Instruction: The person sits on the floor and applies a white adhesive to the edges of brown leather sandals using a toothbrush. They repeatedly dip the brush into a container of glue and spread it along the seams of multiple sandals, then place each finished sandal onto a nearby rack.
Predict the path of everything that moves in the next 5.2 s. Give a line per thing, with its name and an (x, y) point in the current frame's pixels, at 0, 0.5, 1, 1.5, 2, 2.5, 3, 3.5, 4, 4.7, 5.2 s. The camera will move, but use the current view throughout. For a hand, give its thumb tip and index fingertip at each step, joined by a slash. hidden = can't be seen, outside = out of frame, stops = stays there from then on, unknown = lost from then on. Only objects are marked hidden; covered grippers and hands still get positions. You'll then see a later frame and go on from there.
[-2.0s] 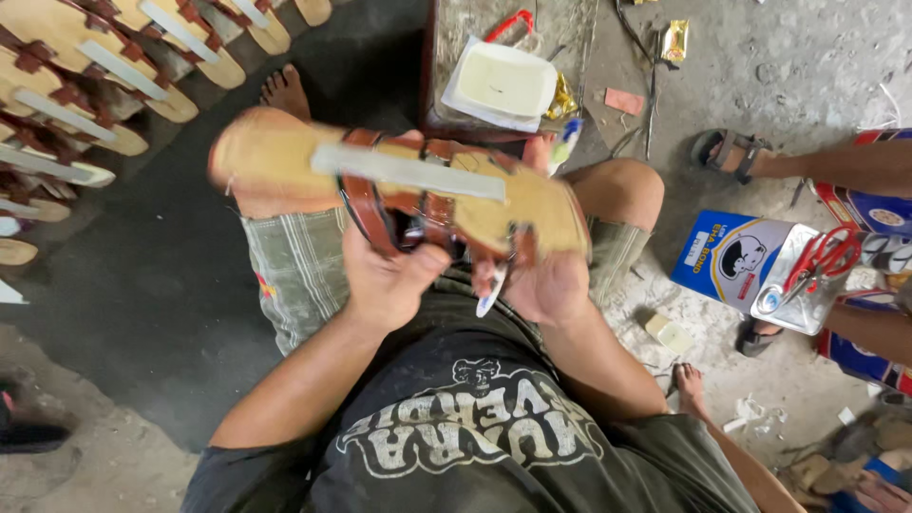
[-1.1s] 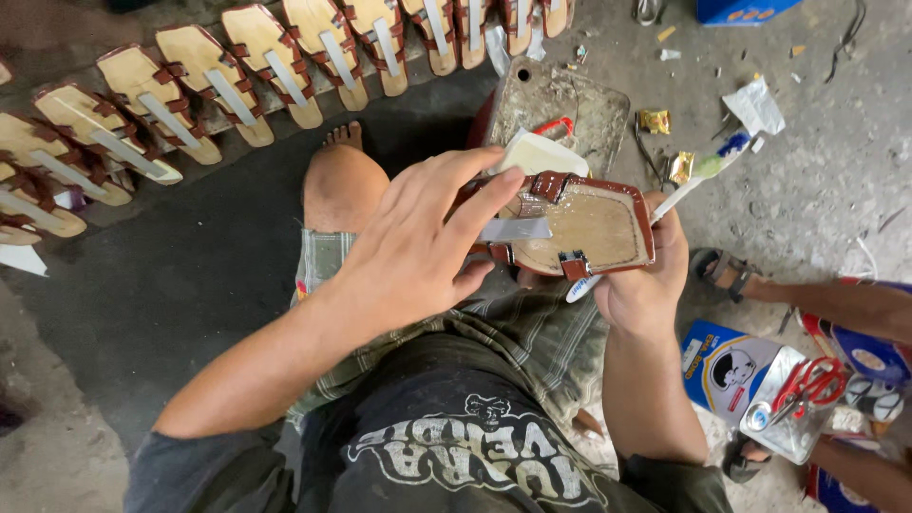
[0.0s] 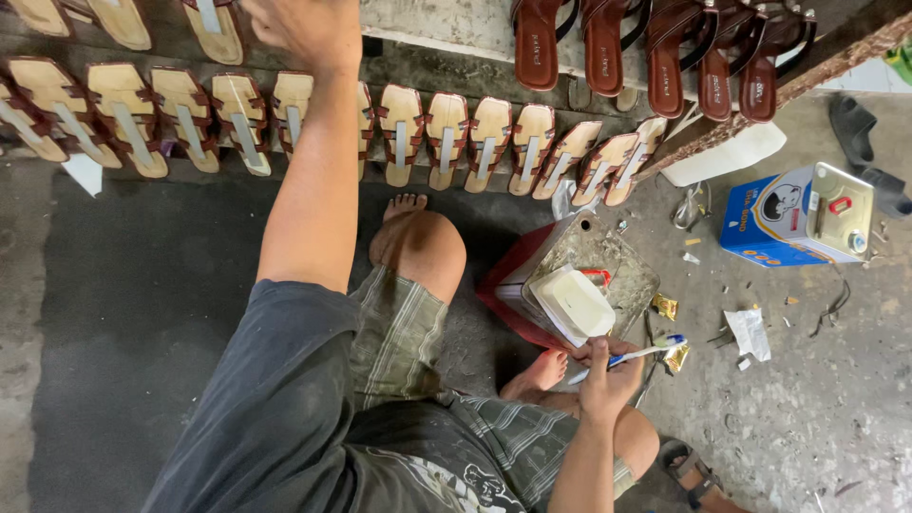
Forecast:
brown leather strap sandal: (409, 102) outside (335, 17) (335, 17) (335, 17) hidden hidden hidden hidden hidden hidden
brown leather strap sandal: (539, 31) (539, 31) (539, 31) (767, 229) (729, 312) (619, 332) (635, 310) (657, 314) (657, 324) (649, 349) (651, 348)
white and blue toothbrush: (624, 358) (620, 358) (617, 346) (611, 333) (623, 385) (631, 326) (637, 377) (600, 389) (606, 401) (605, 416) (612, 412)
left hand: outside outside (527, 90)/(534, 122) (548, 296)/(544, 309) (543, 308)/(562, 260) (529, 345)/(526, 287) (538, 356)/(540, 304) (543, 379)/(569, 356) (553, 391)/(575, 350) (562, 403)/(594, 336) (569, 412)/(593, 328)
right hand: (601, 342)/(609, 346) (595, 342)/(603, 345) (589, 334)/(593, 338) (600, 325)/(596, 323) (565, 397)/(594, 392) (628, 331)/(630, 318) (635, 379)/(634, 368) (594, 387)/(599, 378) (599, 399)/(604, 389) (596, 410)/(605, 404) (604, 405)/(614, 402)

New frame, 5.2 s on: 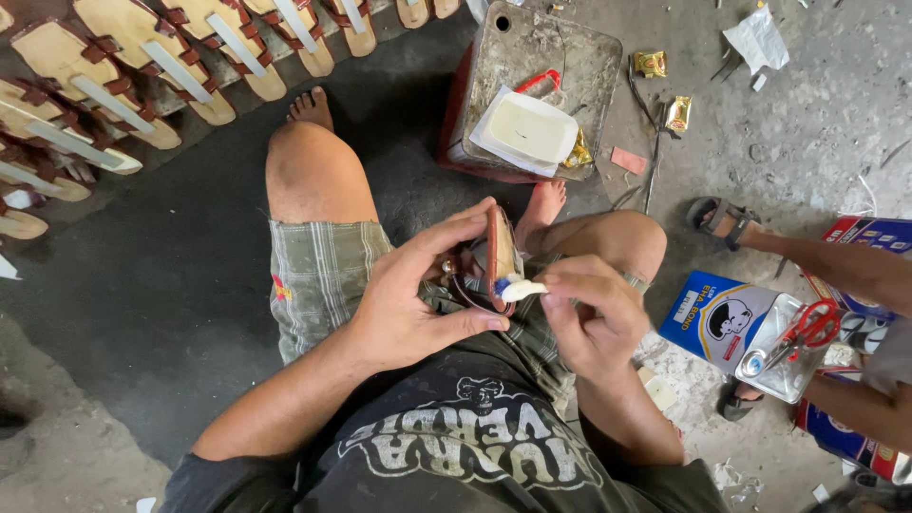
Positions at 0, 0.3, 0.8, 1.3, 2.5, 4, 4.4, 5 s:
brown leather strap sandal: (493, 264) (497, 284) (500, 309) (475, 291) (478, 302) (468, 318) (462, 294) (463, 277)
white and blue toothbrush: (556, 291) (561, 280) (564, 280) (575, 247) (552, 273) (551, 232) (604, 157) (607, 198)
left hand: (498, 324)/(481, 217) (500, 336)/(492, 222) (492, 338)/(496, 217) (453, 249)/(474, 183) (459, 254)/(477, 177) (417, 238)/(471, 200) (443, 250)/(456, 198) (443, 244)/(437, 176)
right hand: (547, 285)/(553, 280) (558, 274)/(566, 271) (563, 274)/(570, 272) (562, 254)/(569, 239) (548, 267)/(557, 264) (538, 233)/(545, 227) (583, 152)/(583, 141) (578, 193)/(578, 186)

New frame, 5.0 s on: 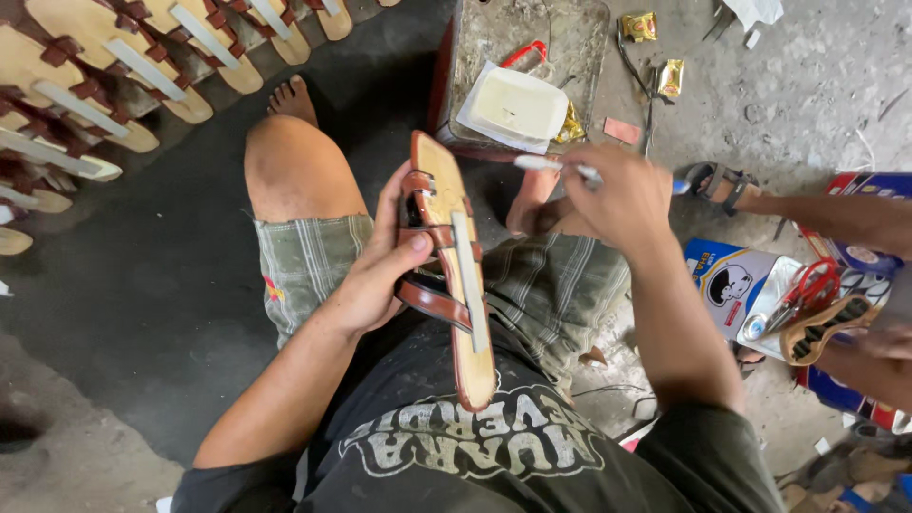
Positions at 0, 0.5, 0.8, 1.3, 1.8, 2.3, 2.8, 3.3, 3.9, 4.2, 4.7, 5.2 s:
brown leather strap sandal: (449, 268) (469, 295) (470, 300) (464, 292) (471, 299) (465, 299) (406, 197) (418, 129) (412, 180) (416, 169) (463, 194) (442, 166)
white and blue toothbrush: (596, 174) (534, 252) (539, 265) (545, 279) (546, 266) (540, 275) (559, 317) (531, 256) (572, 113) (613, 167) (543, 202) (514, 249)
left hand: (425, 236)/(416, 162) (461, 274)/(442, 180) (462, 278)/(442, 183) (454, 274)/(429, 173) (468, 289)/(443, 186) (451, 295)/(428, 187) (377, 208)/(316, 107) (385, 236)/(435, 168) (392, 196)/(415, 164) (383, 194)/(419, 162) (438, 236)/(469, 192) (420, 237)/(449, 172)
right hand: (566, 170)/(565, 163) (524, 253)/(525, 244) (533, 261)/(533, 250) (538, 276)/(540, 266) (544, 262)/(548, 254) (531, 265)/(534, 255) (531, 326)/(524, 292) (487, 270)/(482, 241) (548, 109)/(539, 101) (576, 162)/(566, 151) (537, 202)/(536, 192) (506, 247)/(506, 237)

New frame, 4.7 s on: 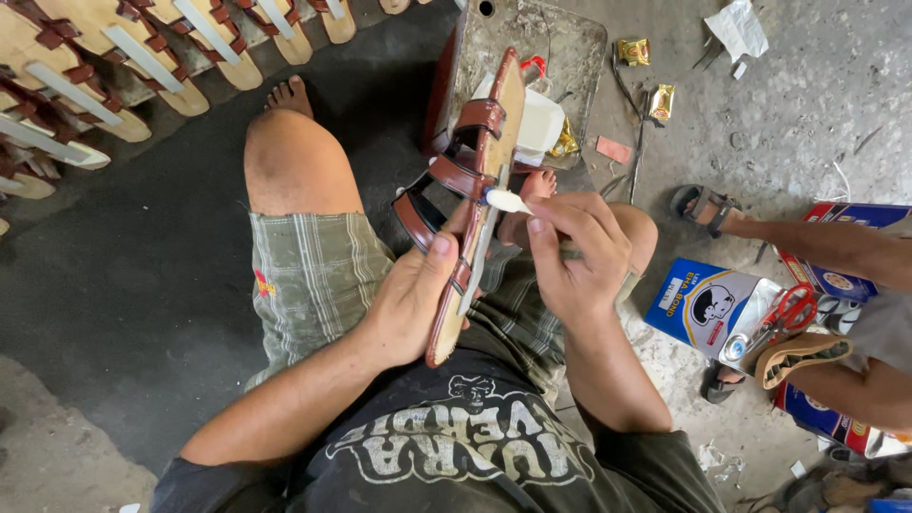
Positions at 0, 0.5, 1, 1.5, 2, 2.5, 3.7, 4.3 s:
brown leather strap sandal: (467, 202) (451, 174) (444, 165) (458, 171) (443, 175) (438, 161) (434, 197) (462, 198)
white and blue toothbrush: (544, 215) (514, 259) (511, 277) (521, 280) (512, 296) (513, 344) (577, 129) (519, 271)
left hand: (442, 242)/(472, 202) (428, 241)/(456, 180) (424, 228)/(450, 164) (439, 237)/(469, 196) (425, 227)/(448, 166) (408, 189)/(452, 160) (450, 238)/(425, 188) (464, 251)/(452, 257)
right hand: (538, 215)/(538, 204) (506, 256)/(508, 247) (504, 273)/(506, 270) (521, 273)/(520, 266) (505, 291)/(508, 286) (464, 324)/(496, 300) (553, 124)/(550, 120) (511, 272)/(505, 261)

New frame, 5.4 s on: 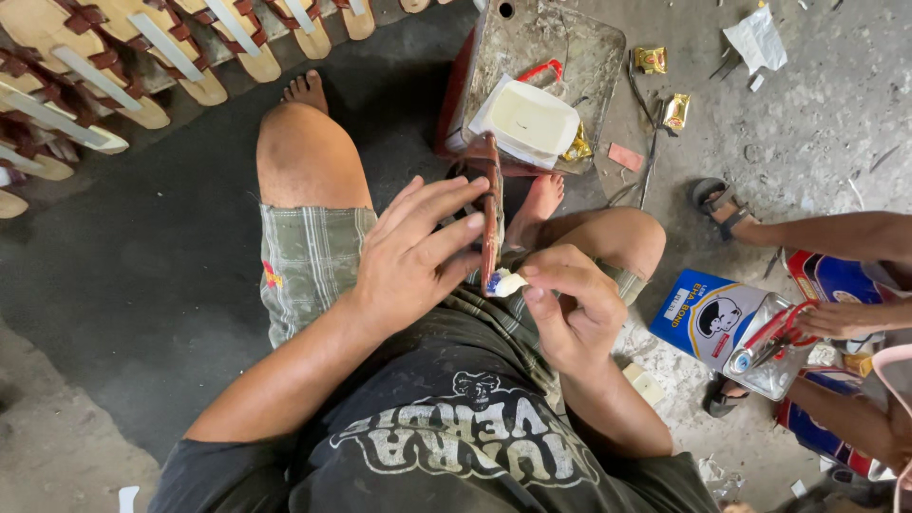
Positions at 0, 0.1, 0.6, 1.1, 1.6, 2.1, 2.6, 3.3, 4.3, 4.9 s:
brown leather strap sandal: (489, 214) (497, 224) (515, 256) (508, 264) (498, 267) (489, 267) (483, 250) (452, 264) (471, 249) (470, 251)
white and blue toothbrush: (539, 282) (546, 272) (582, 231) (572, 234) (564, 252) (562, 260) (546, 278) (589, 137) (543, 285) (549, 310)
left hand: (486, 260)/(480, 211) (492, 273)/(484, 204) (507, 307)/(518, 212) (504, 293)/(503, 177) (495, 275)/(488, 157) (483, 262)/(477, 151) (481, 247)/(466, 134) (400, 202)/(458, 212) (470, 306)/(453, 154) (467, 294)/(450, 153)
right hand: (530, 283)/(532, 276) (539, 273)/(541, 266) (571, 235)/(574, 224) (558, 236)/(568, 231) (552, 249)/(562, 246) (557, 256)/(562, 254) (537, 281)/(543, 271) (563, 131)/(561, 124) (538, 285)/(540, 279) (544, 305)/(543, 297)

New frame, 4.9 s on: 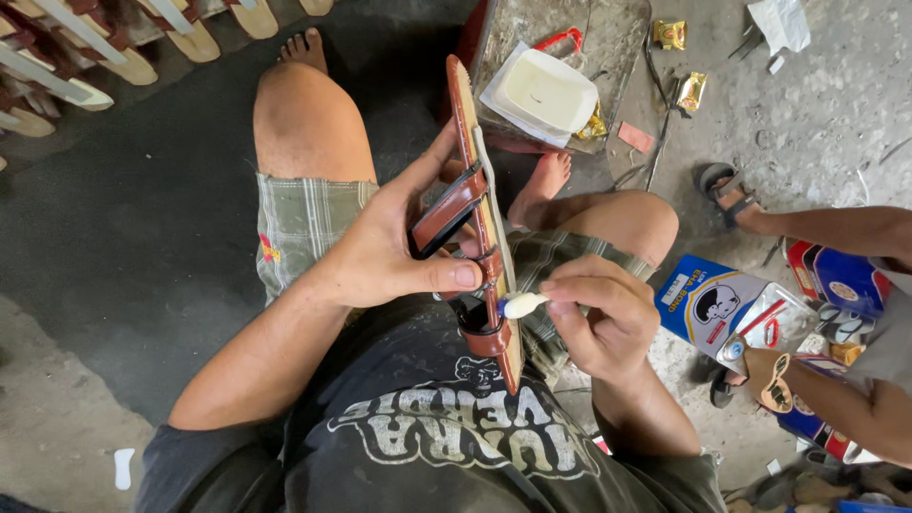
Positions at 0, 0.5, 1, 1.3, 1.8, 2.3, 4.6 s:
brown leather strap sandal: (480, 231) (480, 231) (476, 224) (489, 235) (497, 208) (562, 164) hidden
white and blue toothbrush: (559, 296) (557, 293) (557, 313) (559, 277) (640, 175) (721, 115) (610, 82)
left hand: (476, 278)/(462, 121) (477, 279)/(465, 125) (471, 268)/(463, 117) (474, 272)/(471, 130) (523, 280)/(463, 138) (474, 243)/(468, 157) (709, 398)/(718, 385)
right hand: (552, 291)/(554, 283) (549, 293)/(555, 284) (549, 309)/(555, 302) (558, 276)/(555, 262) (632, 200)/(601, 156) (632, 153)/(677, 104) (580, 92)/(583, 86)

